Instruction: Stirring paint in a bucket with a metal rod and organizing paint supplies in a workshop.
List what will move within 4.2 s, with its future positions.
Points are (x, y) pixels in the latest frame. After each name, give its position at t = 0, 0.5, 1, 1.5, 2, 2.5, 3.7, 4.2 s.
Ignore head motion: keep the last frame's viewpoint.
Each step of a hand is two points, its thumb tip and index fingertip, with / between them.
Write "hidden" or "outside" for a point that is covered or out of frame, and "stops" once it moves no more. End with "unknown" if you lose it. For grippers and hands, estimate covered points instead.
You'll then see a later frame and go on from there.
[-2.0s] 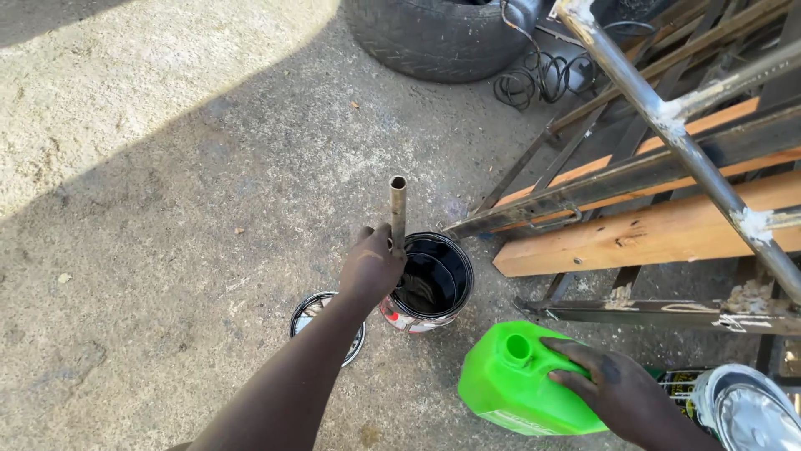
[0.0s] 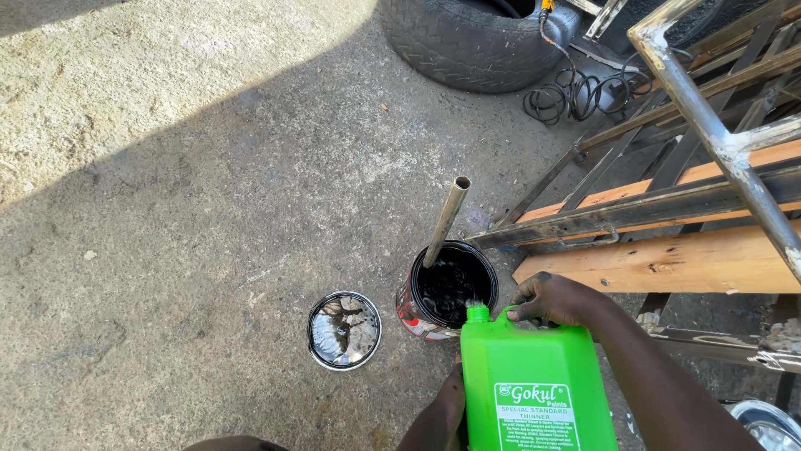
metal stirring rod: (446, 222) (446, 222) (446, 222) (446, 222) (446, 222) (446, 222) (446, 222) (472, 253)
green plastic thinner jug: (532, 386) (529, 387) (523, 386) (525, 387) (526, 390) (521, 390) (556, 355) (556, 355)
right hand: (507, 314)/(511, 309) (505, 311)/(510, 307) (502, 312)/(507, 310) (505, 312)/(513, 313) (506, 310)/(514, 312) (510, 305)/(516, 304) (498, 276)/(518, 264) (455, 264)/(476, 265)

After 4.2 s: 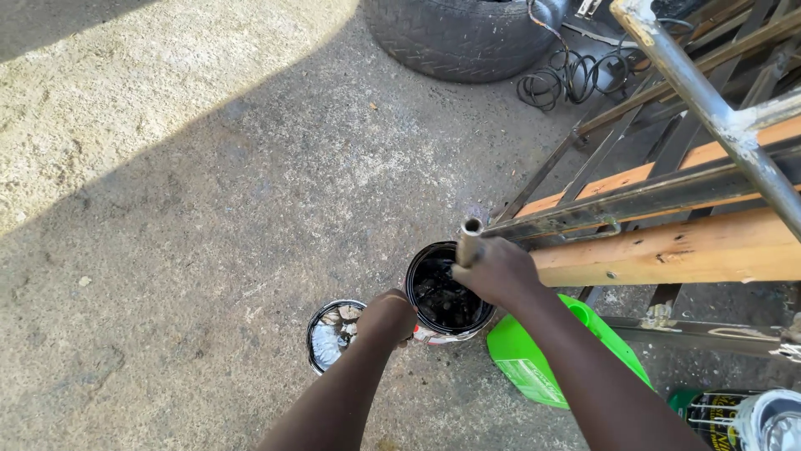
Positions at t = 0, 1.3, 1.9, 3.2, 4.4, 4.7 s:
metal stirring rod: (467, 253) (455, 250) (473, 250) (471, 257) (471, 258) (485, 268)
right hand: (450, 266)/(472, 265) (443, 272)/(457, 275) (447, 271)/(469, 284) (453, 264)/(460, 276) (458, 266)/(468, 275) (450, 272)/(457, 278)

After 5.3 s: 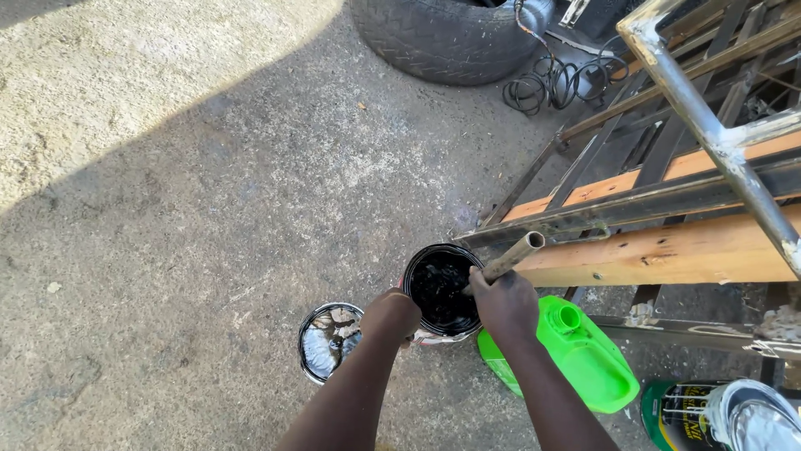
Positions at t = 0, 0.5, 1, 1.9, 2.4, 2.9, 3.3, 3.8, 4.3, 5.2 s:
metal stirring rod: (499, 266) (502, 284) (640, 296) (644, 302) (627, 329) (623, 326) (622, 319) (623, 308) (630, 318) (634, 317)
left hand: (411, 314)/(409, 319) (410, 316)/(408, 319) (403, 325)/(412, 329) (404, 328)/(414, 323) (405, 328)/(410, 326) (406, 323)/(414, 332) (407, 329)/(413, 330) (456, 279)/(422, 303) (470, 275)/(440, 316) (438, 287)/(425, 292)
right hand: (475, 270)/(495, 290) (462, 292)/(460, 289) (601, 292)/(585, 308) (727, 310)/(722, 315) (630, 319)/(616, 322) (644, 316)/(612, 316) (666, 314)/(647, 312) (695, 316)/(692, 325) (704, 325)/(701, 330) (710, 325)/(685, 325)

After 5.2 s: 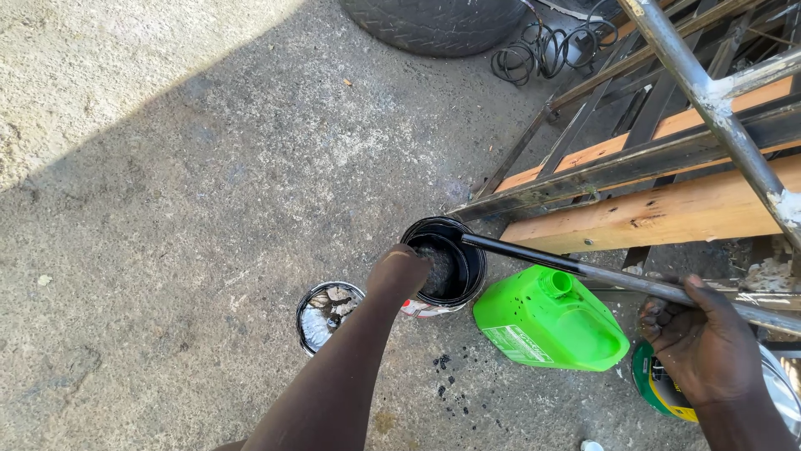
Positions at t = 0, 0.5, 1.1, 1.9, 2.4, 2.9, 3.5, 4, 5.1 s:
metal stirring rod: (619, 278) (495, 271) (517, 261) (504, 312) stops
white jug cap: (592, 446) (592, 446) (592, 446) (592, 446) (589, 449) (651, 320) (558, 280) (548, 282) (549, 293)
left hand: (427, 259)/(415, 266) (402, 287)/(400, 281) (404, 284)/(396, 278) (393, 274)/(382, 280) (366, 279)/(372, 289) (392, 280)/(388, 293) (391, 282)/(390, 287) (394, 285)/(390, 287) (382, 297)/(387, 294)
right hand: (692, 280)/(668, 281) (454, 280)/(445, 268) (485, 266)/(485, 260) outside outside/(588, 442) (637, 332)/(655, 305) (576, 294)/(570, 271) (550, 264)/(570, 274) (569, 335)/(588, 322)

